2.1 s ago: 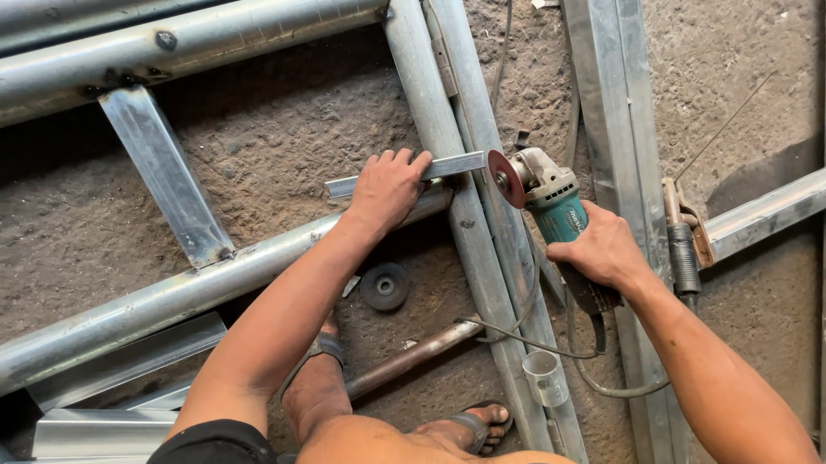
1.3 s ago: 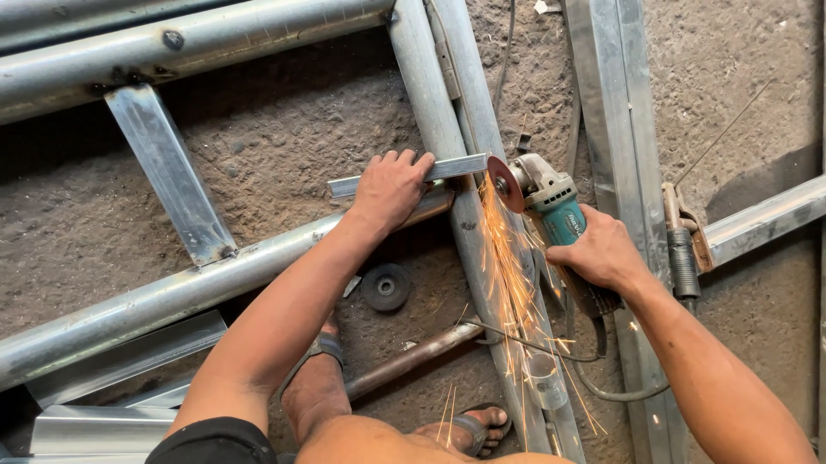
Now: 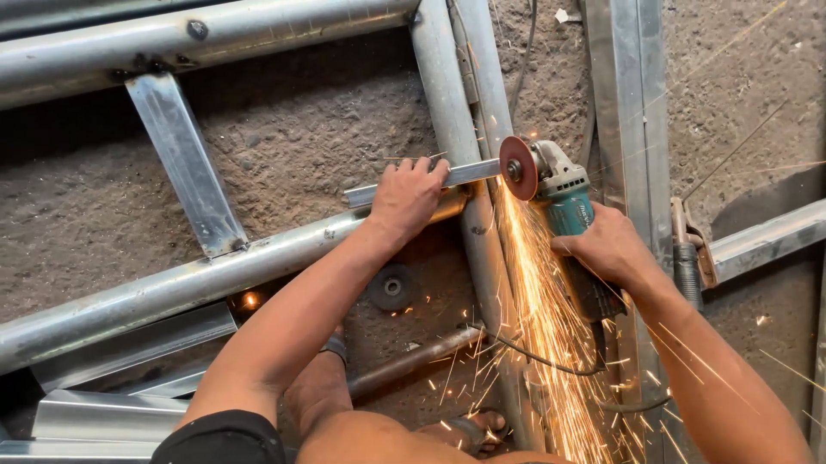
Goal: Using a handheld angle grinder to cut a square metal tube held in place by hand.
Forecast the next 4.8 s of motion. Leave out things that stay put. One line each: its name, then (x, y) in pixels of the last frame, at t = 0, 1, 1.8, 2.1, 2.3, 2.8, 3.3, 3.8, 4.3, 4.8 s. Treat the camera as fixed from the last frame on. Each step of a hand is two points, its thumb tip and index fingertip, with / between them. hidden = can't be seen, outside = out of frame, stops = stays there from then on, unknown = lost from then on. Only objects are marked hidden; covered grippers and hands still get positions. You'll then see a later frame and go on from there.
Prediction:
teal angle grinder: (569, 213) (563, 206) (578, 217) (572, 224) (569, 226) (565, 231) (563, 233) (563, 228) (563, 223) (582, 214)
short square metal tube: (422, 182) (425, 189) (417, 176) (417, 173) (418, 172) (417, 173) (418, 173) (420, 173) (420, 177) (436, 196)
left hand: (437, 185)/(439, 171) (437, 192)/(438, 172) (429, 189)/(435, 165) (432, 185)/(435, 163) (433, 185)/(434, 165) (435, 185)/(434, 165) (434, 182)/(433, 168) (435, 187)/(434, 170) (438, 190)/(436, 170) (445, 201)/(440, 192)
right hand: (547, 253)/(568, 238) (535, 246)/(560, 237) (557, 253)/(583, 232) (551, 259)/(574, 231) (548, 260)/(573, 229) (546, 264)/(571, 234) (542, 269)/(566, 246) (544, 264)/(562, 242) (542, 260)/(562, 240) (563, 251)/(586, 232)

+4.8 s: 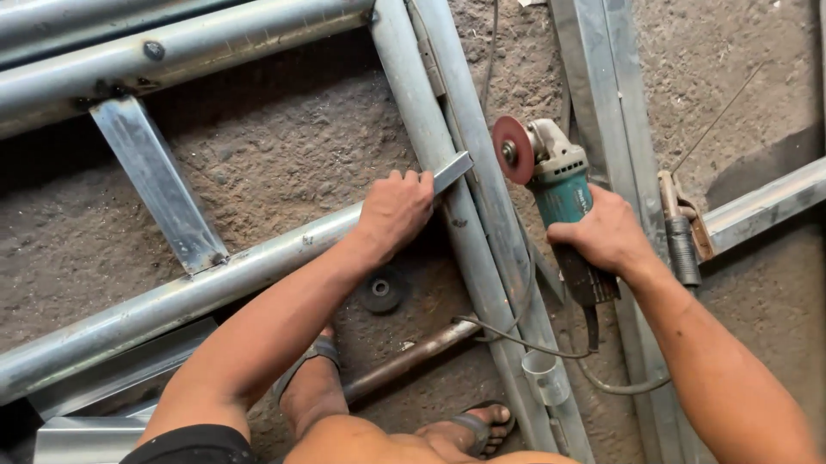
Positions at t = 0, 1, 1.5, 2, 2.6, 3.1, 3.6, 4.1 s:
teal angle grinder: (561, 197) (543, 182) (545, 182) (545, 183) (550, 183) (549, 212) (536, 219) (529, 218)
short square metal tube: (416, 193) (432, 194) (430, 192) (434, 191) (430, 192) (377, 157) stops
left hand: (425, 198)/(419, 189) (432, 199)/(426, 179) (430, 207)/(424, 189) (429, 205)/(424, 185) (429, 207)/(424, 185) (397, 175)/(396, 155) (390, 173)/(398, 154) (392, 170)/(397, 154)
right hand: (545, 236)/(568, 216) (522, 226)/(547, 202) (523, 224)/(545, 199) (529, 226)/(548, 195) (534, 231)/(551, 205) (527, 250)/(552, 214) (518, 253)/(540, 218) (517, 254)/(533, 221)

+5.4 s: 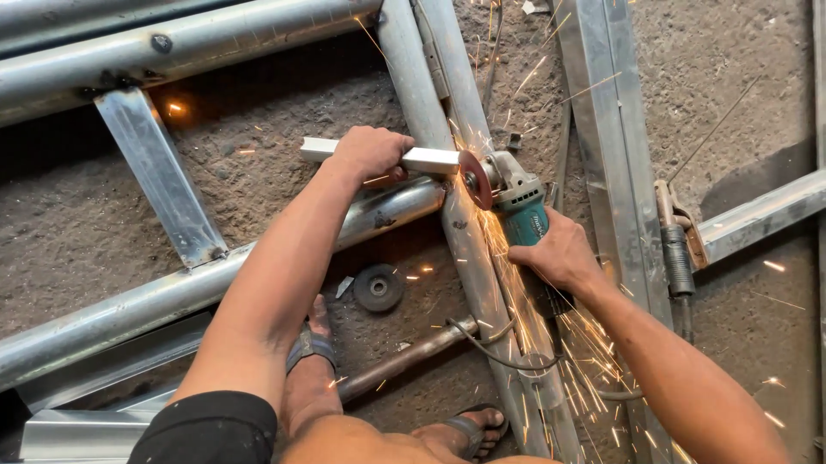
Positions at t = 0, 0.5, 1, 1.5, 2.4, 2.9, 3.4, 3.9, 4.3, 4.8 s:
teal angle grinder: (525, 223) (527, 216) (523, 219) (522, 219) (525, 216) (524, 214) (521, 215) (568, 221) (534, 243) (519, 246)
short square metal tube: (381, 156) (379, 155) (379, 156) (379, 156) (381, 155) (380, 156) (380, 156) (372, 178) (375, 160) (376, 159)
left hand: (400, 174)/(403, 160) (401, 173)/(404, 160) (399, 173)/(402, 160) (401, 172)/(402, 161) (399, 172)/(403, 161) (401, 171)/(404, 161) (398, 173)/(402, 160) (394, 192)/(399, 178) (391, 178)/(400, 162) (390, 177)/(401, 164)
right hand: (501, 258)/(526, 238) (504, 248)/(529, 226) (503, 253)/(525, 232) (504, 252)/(527, 232) (506, 246)/(530, 226) (504, 248)/(527, 225) (504, 249)/(526, 229) (553, 257)/(570, 235) (519, 277)/(536, 245) (506, 280)/(525, 246)

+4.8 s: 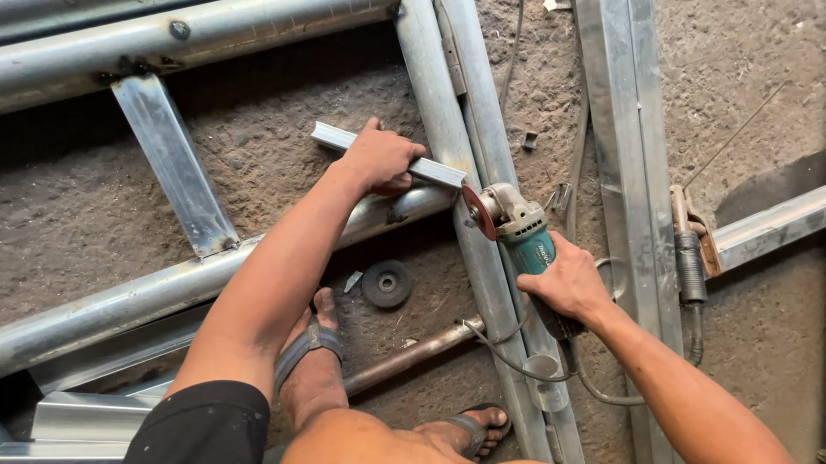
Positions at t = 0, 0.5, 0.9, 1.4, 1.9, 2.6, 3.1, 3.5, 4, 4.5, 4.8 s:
right hand: (516, 283)/(536, 249) (509, 278)/(529, 248) (508, 275)/(529, 252) (507, 274)/(529, 251) (508, 275)/(529, 246) (515, 272)/(535, 245) stops

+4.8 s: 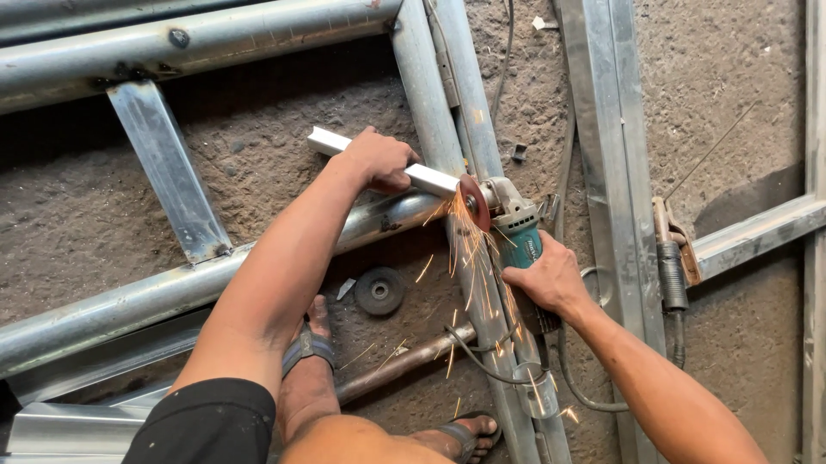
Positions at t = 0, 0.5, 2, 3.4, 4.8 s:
teal angle grinder: (520, 245) (519, 247) (525, 249) (556, 234) (544, 241)
short square metal tube: (383, 162) (383, 162) (385, 161) (400, 174) (396, 183)
left hand: (399, 177)/(415, 171) (400, 178)/(417, 168) (387, 183)/(405, 154) (443, 178)/(404, 179) (417, 201)/(409, 190)
right hand: (502, 276)/(523, 251) (498, 278)/(518, 253) (507, 280)/(526, 256) (545, 265)/(563, 254) (526, 274)/(546, 240)

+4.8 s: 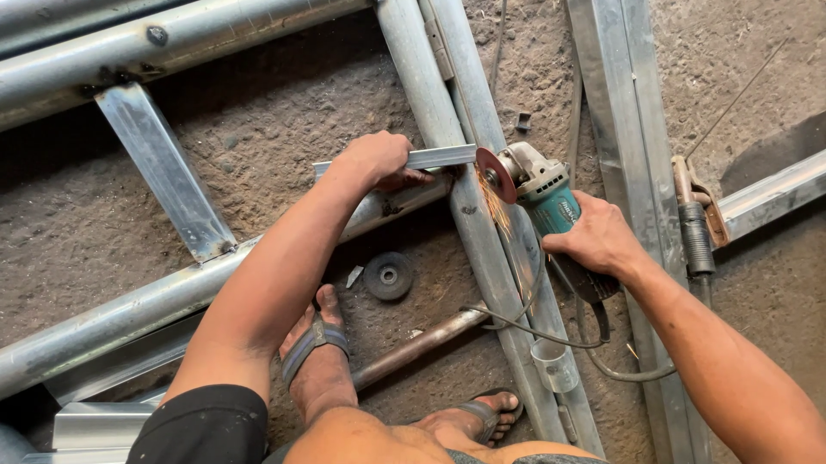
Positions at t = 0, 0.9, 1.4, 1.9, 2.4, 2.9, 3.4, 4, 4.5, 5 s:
teal angle grinder: (554, 210) (557, 212) (553, 210) (554, 210) (554, 206) (554, 202) (551, 200) (548, 201) (548, 198) (546, 190)
short square metal tube: (395, 162) (398, 155) (395, 152) (394, 153) (394, 160) (393, 164) (394, 168) (397, 175) stops
right hand: (536, 246)/(556, 208) (541, 248)/(563, 223) (536, 248)/(561, 218) (536, 247)/(559, 214) (540, 249)/(557, 223) (541, 246)/(557, 221) (536, 240)/(553, 225) (526, 243)/(546, 233) (525, 242)/(544, 232) (525, 235)/(544, 225)

